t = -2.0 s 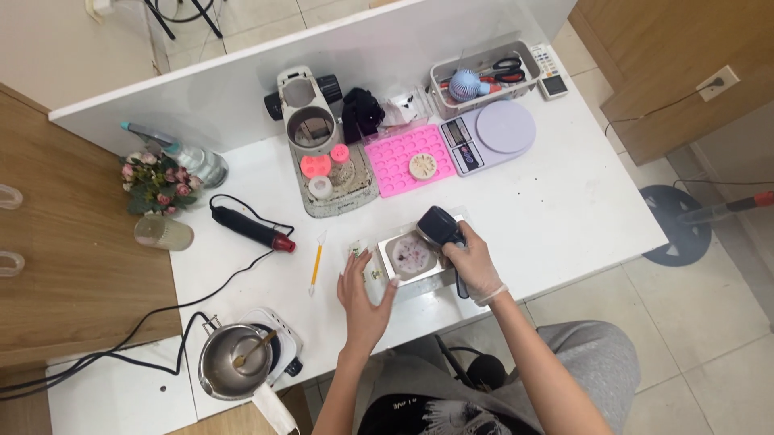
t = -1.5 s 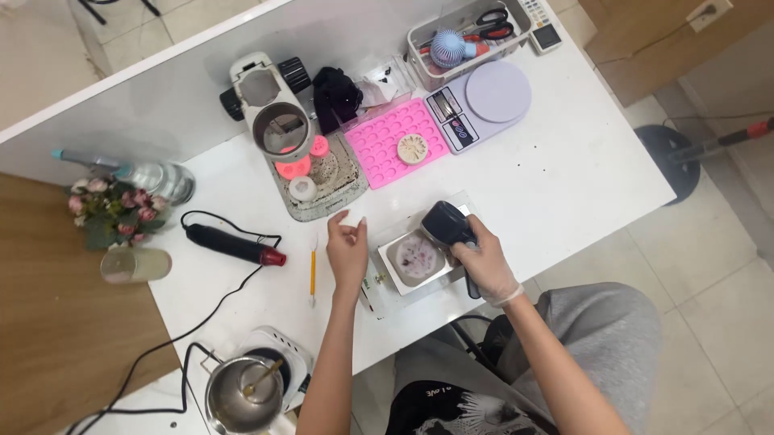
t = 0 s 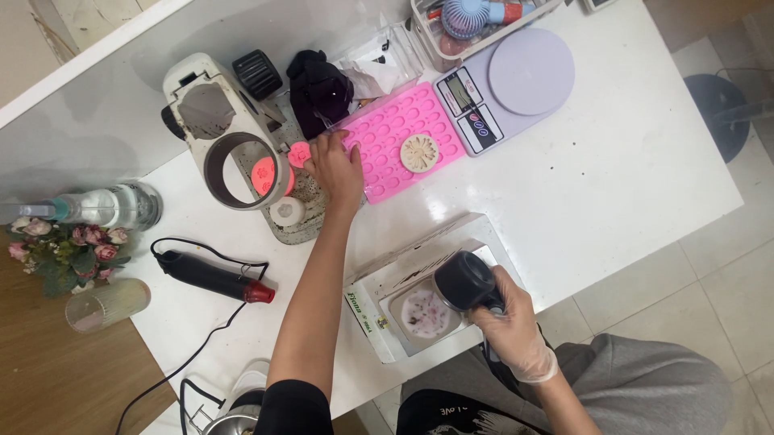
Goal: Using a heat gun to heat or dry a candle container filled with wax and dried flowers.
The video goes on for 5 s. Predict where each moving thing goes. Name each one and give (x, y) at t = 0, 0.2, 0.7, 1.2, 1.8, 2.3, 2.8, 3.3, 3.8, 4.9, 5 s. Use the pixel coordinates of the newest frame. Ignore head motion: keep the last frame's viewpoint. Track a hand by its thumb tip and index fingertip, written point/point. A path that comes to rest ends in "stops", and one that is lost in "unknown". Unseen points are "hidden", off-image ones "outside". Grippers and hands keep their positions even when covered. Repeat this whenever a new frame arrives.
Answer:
left hand: (358, 149)/(347, 134) (357, 150)/(347, 135) (359, 146)/(346, 132) (357, 145)/(348, 132) (359, 148)/(350, 136) (358, 148)/(350, 137) (359, 146)/(349, 136) (357, 141)/(352, 139) (357, 135)/(352, 136) (417, 151)/(413, 151) (416, 151)/(412, 151)
right hand: (473, 309)/(471, 289) (474, 308)/(471, 286) (474, 307)/(472, 286) (474, 307)/(471, 288) (476, 310)/(473, 292) (474, 308)/(472, 290) (475, 307)/(472, 288) (478, 305)/(473, 286) (475, 304)/(470, 284) (467, 305)/(463, 275) (467, 305)/(464, 274)

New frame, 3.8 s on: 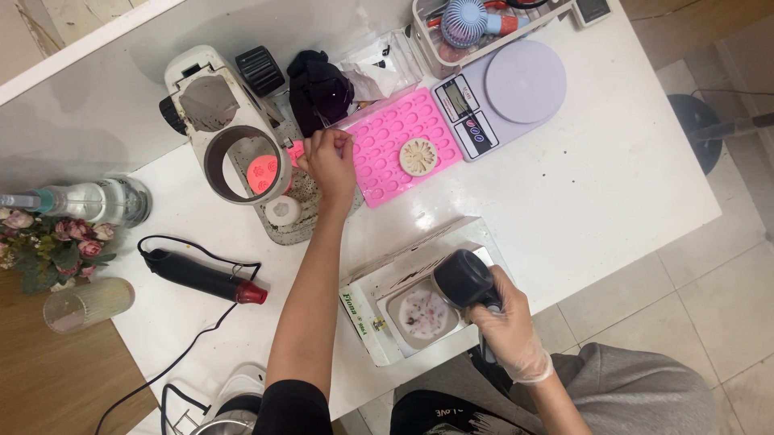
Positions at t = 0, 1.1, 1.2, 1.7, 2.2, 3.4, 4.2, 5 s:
left hand: (354, 140)/(350, 141) (413, 158)/(409, 157) (413, 157)/(409, 157) (406, 163)/(407, 153) (398, 179)/(388, 175) (385, 324)/(375, 309) (459, 360)/(416, 308) (452, 342)/(409, 295)

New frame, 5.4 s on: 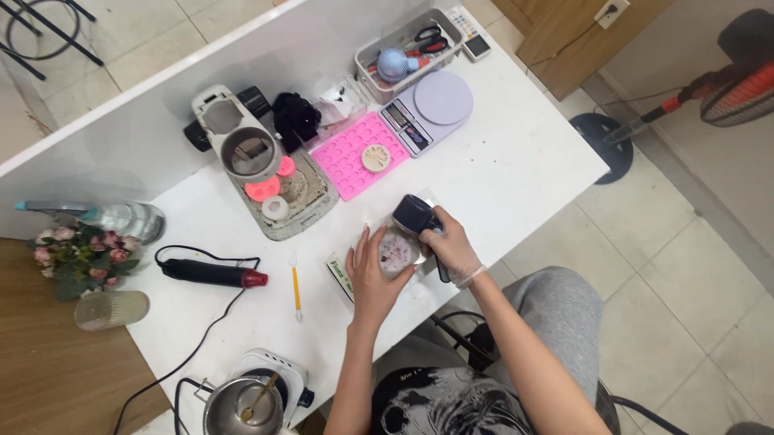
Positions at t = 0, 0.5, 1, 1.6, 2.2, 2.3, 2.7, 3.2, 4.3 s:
black handheld fan-like blower: (418, 219) (420, 218) (421, 217) (426, 219) (422, 220) (419, 222) (436, 216) (459, 216) (431, 226)
left hand: (415, 269)/(382, 229) (411, 265)/(379, 228) (354, 225)/(361, 223) (360, 226)/(369, 228) (370, 227)/(375, 229) (370, 227)/(372, 226) (419, 257)/(387, 241) (493, 232)/(440, 231) (463, 213)/(450, 226)
right hand: (423, 236)/(421, 222) (425, 235)/(423, 220) (428, 235)/(425, 220) (433, 234)/(428, 221) (429, 237)/(423, 224) (428, 238)/(422, 225) (440, 232)/(430, 218) (481, 217)/(457, 210) (418, 131)/(422, 128)

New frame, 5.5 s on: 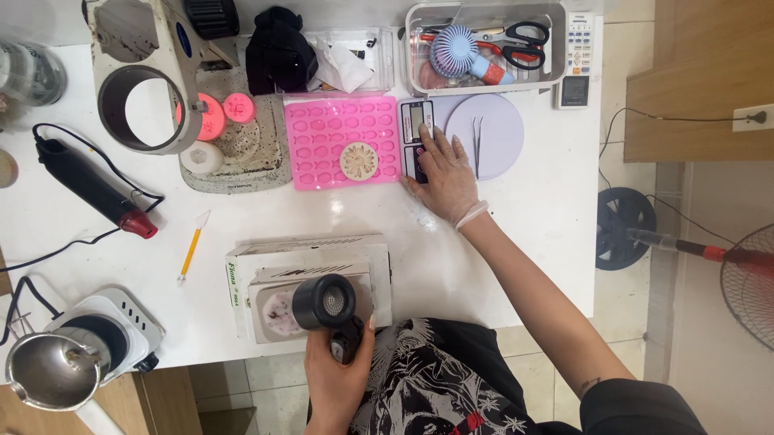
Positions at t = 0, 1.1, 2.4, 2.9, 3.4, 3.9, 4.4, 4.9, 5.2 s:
black handheld fan-like blower: (330, 309) (334, 319) (331, 362) (330, 350) (339, 336) (354, 369) (364, 347) (334, 319) (316, 297)
left hand: (369, 326)/(350, 323) (376, 336)/(352, 329) (377, 378)/(352, 374) (376, 370)/(349, 363) (390, 354)/(356, 333) (388, 392)/(336, 371) (395, 432)/(329, 398) (312, 381)/(230, 351) (294, 372)/(206, 327)
right hand: (406, 180)/(425, 164) (410, 172)/(424, 165) (377, 163)/(387, 158) (418, 176)/(423, 174) (444, 277)/(430, 283) (360, 430)/(348, 382) (371, 365)/(360, 362) (339, 344)/(332, 330) (321, 320)/(314, 306)

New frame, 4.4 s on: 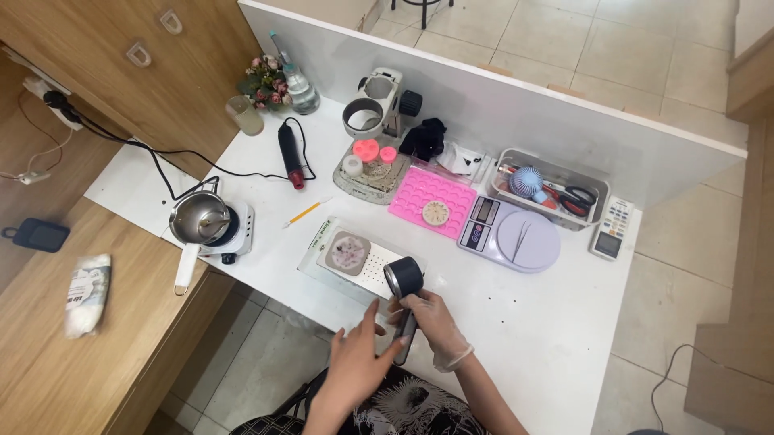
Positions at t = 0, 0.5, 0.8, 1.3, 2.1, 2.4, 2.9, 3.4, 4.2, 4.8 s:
black handheld fan-like blower: (405, 286) (396, 259) (388, 248) (390, 232) (396, 234) (397, 233) (398, 236) (395, 236) (397, 241) (393, 235)
square candle mold with wax and dried flowers: (347, 254) (362, 258) (366, 252) (369, 250) (377, 254) (380, 253) (378, 255) (377, 255) (380, 247) (382, 234)
left hand: (402, 340)/(370, 295) (363, 283)/(336, 229) (357, 269)/(338, 206) (345, 257)/(350, 201) (355, 254)/(356, 198) (356, 254)/(358, 199) (356, 258)/(357, 202) (356, 257)/(357, 201) (364, 259)/(358, 205) (367, 263)/(353, 209)
right hand: (404, 299)/(394, 301) (391, 275)/(388, 270) (382, 264)/(381, 256) (378, 244)/(380, 241) (384, 243)/(385, 241) (384, 241)/(387, 241) (387, 244)/(389, 242) (385, 244)/(388, 241) (390, 248)/(392, 244) (388, 246)/(386, 245)

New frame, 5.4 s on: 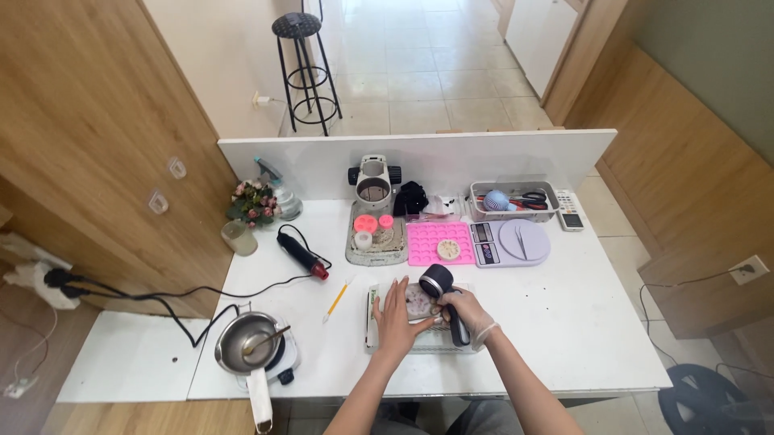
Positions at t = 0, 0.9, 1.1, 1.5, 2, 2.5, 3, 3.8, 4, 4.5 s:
black handheld fan-like blower: (440, 289) (444, 288) (442, 288) (441, 290) (441, 287) (442, 285) (443, 275) stops
left hand: (436, 323)/(403, 279) (431, 321)/(410, 275) (430, 320)/(406, 276) (429, 322)/(404, 275) (429, 320)/(405, 274) (428, 320)/(406, 272) (428, 309)/(405, 264) (436, 308)/(411, 263) stops
right hand: (442, 299)/(438, 300) (446, 300)/(441, 299) (444, 300)/(439, 300) (443, 302)/(438, 301) (443, 300)/(439, 299) (443, 295)/(441, 295) (444, 289)/(441, 288) (452, 286)/(447, 285) stops

